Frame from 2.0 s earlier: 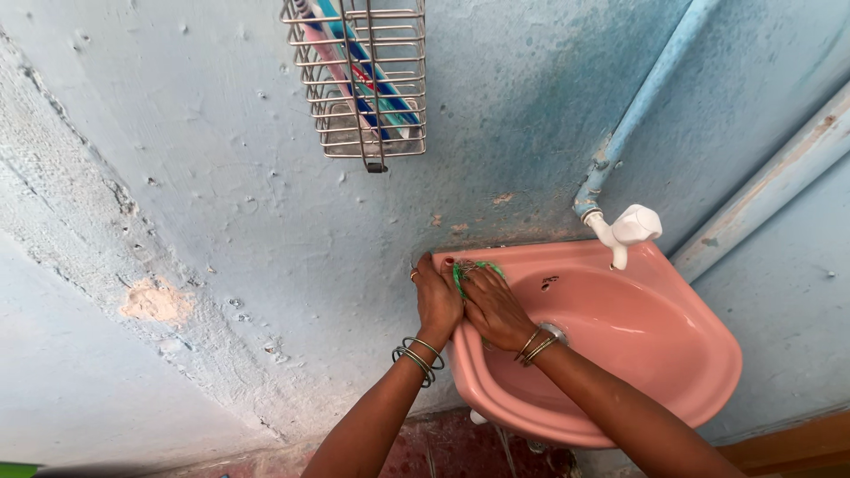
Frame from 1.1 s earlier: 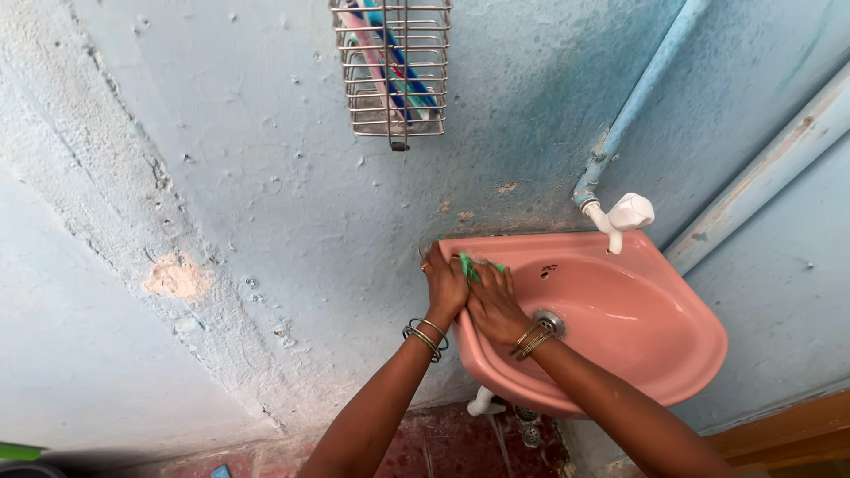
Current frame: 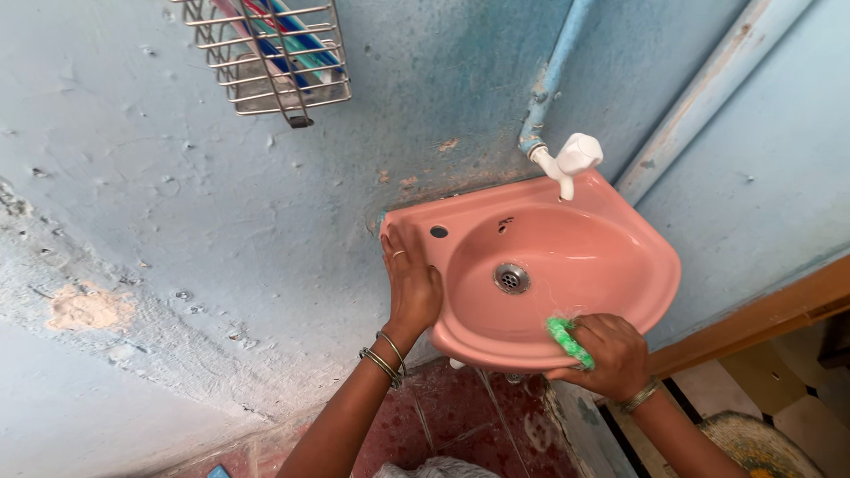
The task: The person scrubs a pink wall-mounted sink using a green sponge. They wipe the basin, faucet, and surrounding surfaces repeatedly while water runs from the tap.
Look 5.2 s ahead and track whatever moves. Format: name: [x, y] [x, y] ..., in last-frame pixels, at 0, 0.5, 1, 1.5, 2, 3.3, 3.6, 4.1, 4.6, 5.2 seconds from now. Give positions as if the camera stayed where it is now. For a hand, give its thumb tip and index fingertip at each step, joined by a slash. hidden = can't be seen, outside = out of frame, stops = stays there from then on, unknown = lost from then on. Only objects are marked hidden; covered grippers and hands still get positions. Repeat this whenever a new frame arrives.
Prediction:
green scrubbing sponge: [570, 341] [515, 353] [574, 345] [656, 283] [604, 334] [571, 271] [487, 318] [543, 278] [526, 295] [576, 277]
left hand: [432, 269]/[416, 230] [456, 279]/[448, 249] [507, 311]/[485, 272] [531, 377]/[523, 342] [557, 392]/[537, 356] [478, 268]/[477, 270] [478, 267]/[476, 271] [478, 269]/[475, 272] [481, 264]/[479, 267] [488, 242]/[489, 235]
right hand: [539, 374]/[562, 332] [497, 365]/[517, 340] [580, 363]/[569, 335] [678, 295]/[646, 283] [613, 349]/[601, 327] [558, 300]/[555, 268] [509, 328]/[496, 310] [531, 320]/[523, 291] [527, 315]/[517, 289] [539, 304]/[550, 275]

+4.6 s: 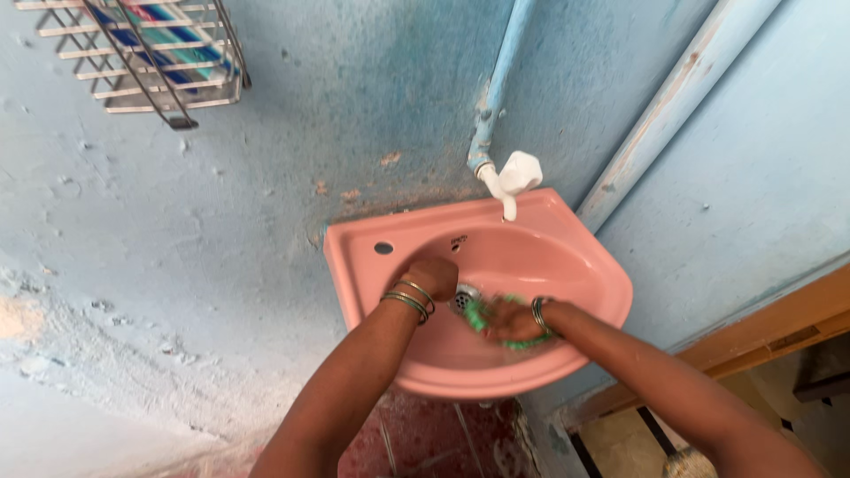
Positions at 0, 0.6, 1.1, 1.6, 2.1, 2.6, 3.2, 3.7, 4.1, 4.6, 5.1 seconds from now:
green scrubbing sponge: [486, 317] [538, 299] [455, 297] [446, 295] [435, 297] [463, 225] [516, 215] [555, 195] [594, 251] [590, 249] [552, 206]
left hand: [440, 284]/[439, 287] [445, 262]/[448, 255] [449, 253]/[449, 248] [445, 252]/[447, 247] [450, 215]/[440, 216] [454, 221]/[442, 220] [470, 266]/[462, 240] [493, 257]/[509, 215] [491, 259]/[509, 218] [494, 263]/[518, 223] [492, 267]/[521, 226]
right hand: [485, 338]/[479, 310] [499, 327]/[513, 296] [432, 327]/[438, 305] [429, 323]/[433, 300] [420, 316]/[427, 267] [435, 275]/[442, 246] [504, 224]/[520, 213] [542, 202]/[565, 187] [573, 239]/[581, 240] [574, 234]/[577, 240] [542, 201]/[558, 190]

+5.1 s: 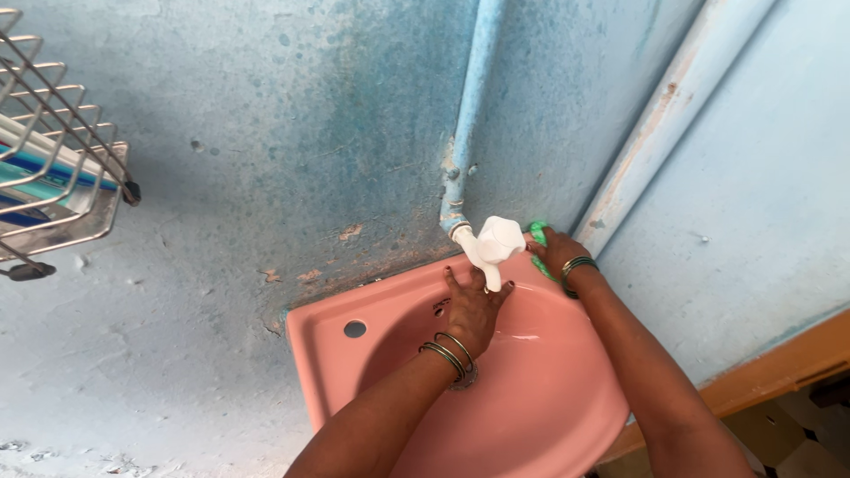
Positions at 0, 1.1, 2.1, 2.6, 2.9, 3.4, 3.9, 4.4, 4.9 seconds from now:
green scrubbing sponge: [539, 247] [605, 306] [533, 268] [550, 254] [610, 304] [623, 393] [634, 329] [633, 393] [638, 368]
left hand: [481, 326]/[509, 278] [478, 321]/[499, 286] [480, 321]/[491, 289] [479, 317]/[500, 287] [492, 317]/[505, 285] [595, 475]/[601, 387] [597, 465]/[600, 378] [579, 477]/[581, 388] outside/[500, 455]
right hand: [528, 244]/[544, 229] [584, 287]/[606, 295] [498, 269]/[517, 247] [530, 245]/[555, 240] [592, 290]/[596, 290] [608, 390]/[640, 377] [622, 319]/[630, 308] [617, 394]/[648, 375] [621, 361]/[661, 348]

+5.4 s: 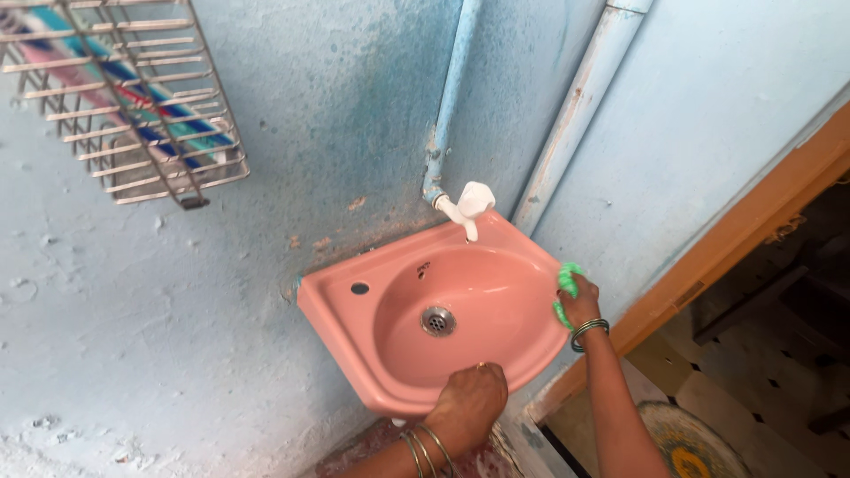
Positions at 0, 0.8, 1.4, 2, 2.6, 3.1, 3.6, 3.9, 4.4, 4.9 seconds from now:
green scrubbing sponge: [566, 289] [411, 391] [346, 321] [351, 284] [377, 387] [519, 369] [550, 331] [554, 339] [563, 301] [558, 303]
left hand: [481, 412]/[486, 388] [372, 345]/[373, 317] [303, 293]/[322, 270] [290, 317]/[302, 291] [370, 344]/[378, 308] [375, 345]/[383, 333] [482, 412]/[483, 384] [515, 392]/[508, 356] [520, 391]/[513, 337] [528, 382]/[525, 323]
right hand: [562, 291]/[570, 271] [397, 393]/[417, 372] [334, 378]/[352, 330] [336, 293]/[345, 286] [367, 424]/[389, 382] [518, 372]/[514, 352] [565, 330]/[539, 320] [545, 334]/[571, 319] [549, 291]/[552, 282] [546, 295]/[555, 288]

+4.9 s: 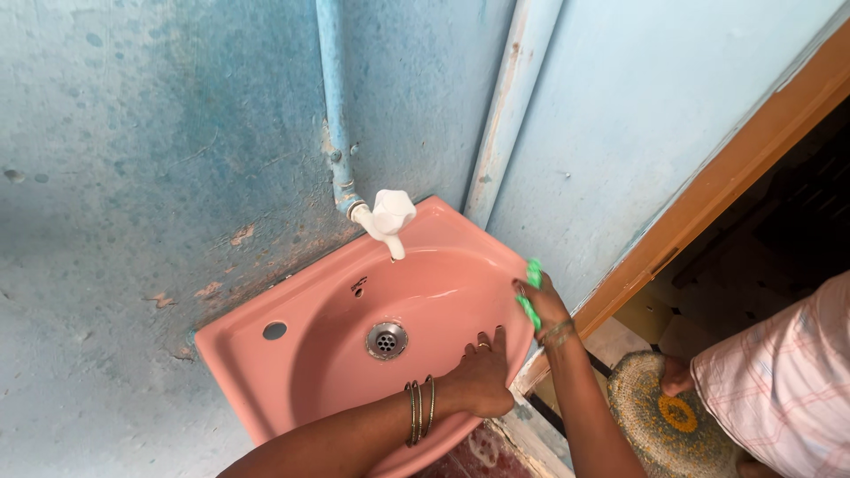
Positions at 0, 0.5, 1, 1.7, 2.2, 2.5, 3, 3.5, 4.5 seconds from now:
green scrubbing sponge: [531, 289] [528, 319] [522, 263] [520, 262] [536, 305] [524, 261] [535, 303] [526, 264] [535, 285]
left hand: [498, 399]/[492, 325] [514, 389]/[495, 308] [516, 379]/[512, 294] [517, 356]/[516, 287] [530, 364]/[496, 311] [518, 358]/[501, 294] [528, 367]/[497, 300] [529, 363]/[499, 298] [536, 365]/[496, 303]
right hand: [516, 283]/[527, 271] [515, 313]/[539, 302] [510, 256]/[511, 247] [509, 259]/[511, 246] [518, 304]/[541, 286] [509, 257]/[510, 245] [519, 304]/[539, 285] [513, 261]/[513, 248] [522, 287]/[537, 266]

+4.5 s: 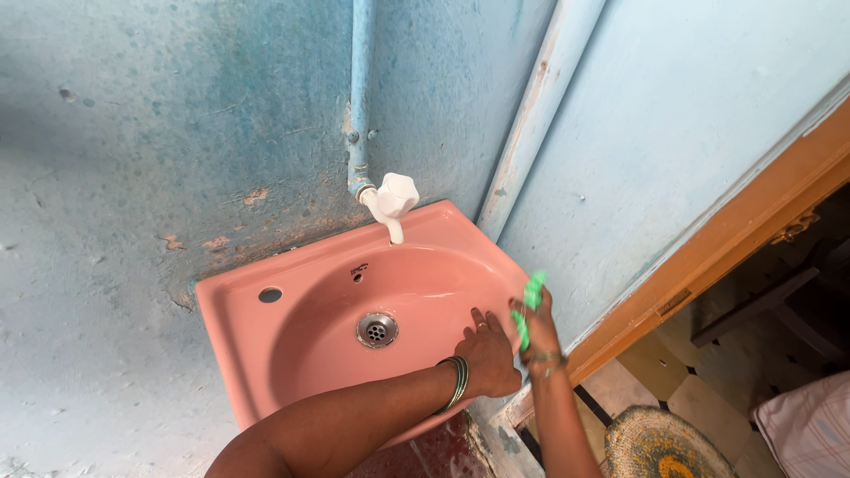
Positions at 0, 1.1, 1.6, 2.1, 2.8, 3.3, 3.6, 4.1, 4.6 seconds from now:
green scrubbing sponge: [529, 303] [525, 309] [524, 304] [523, 280] [525, 280] [526, 306] [511, 267] [452, 217] [479, 242]
right hand: [514, 302]/[534, 285] [511, 312]/[537, 297] [510, 301]/[531, 284] [511, 276]/[519, 264] [511, 277]/[518, 262] [514, 312]/[535, 292] [499, 260]/[506, 253] [436, 212]/[459, 206] [464, 232]/[482, 224]

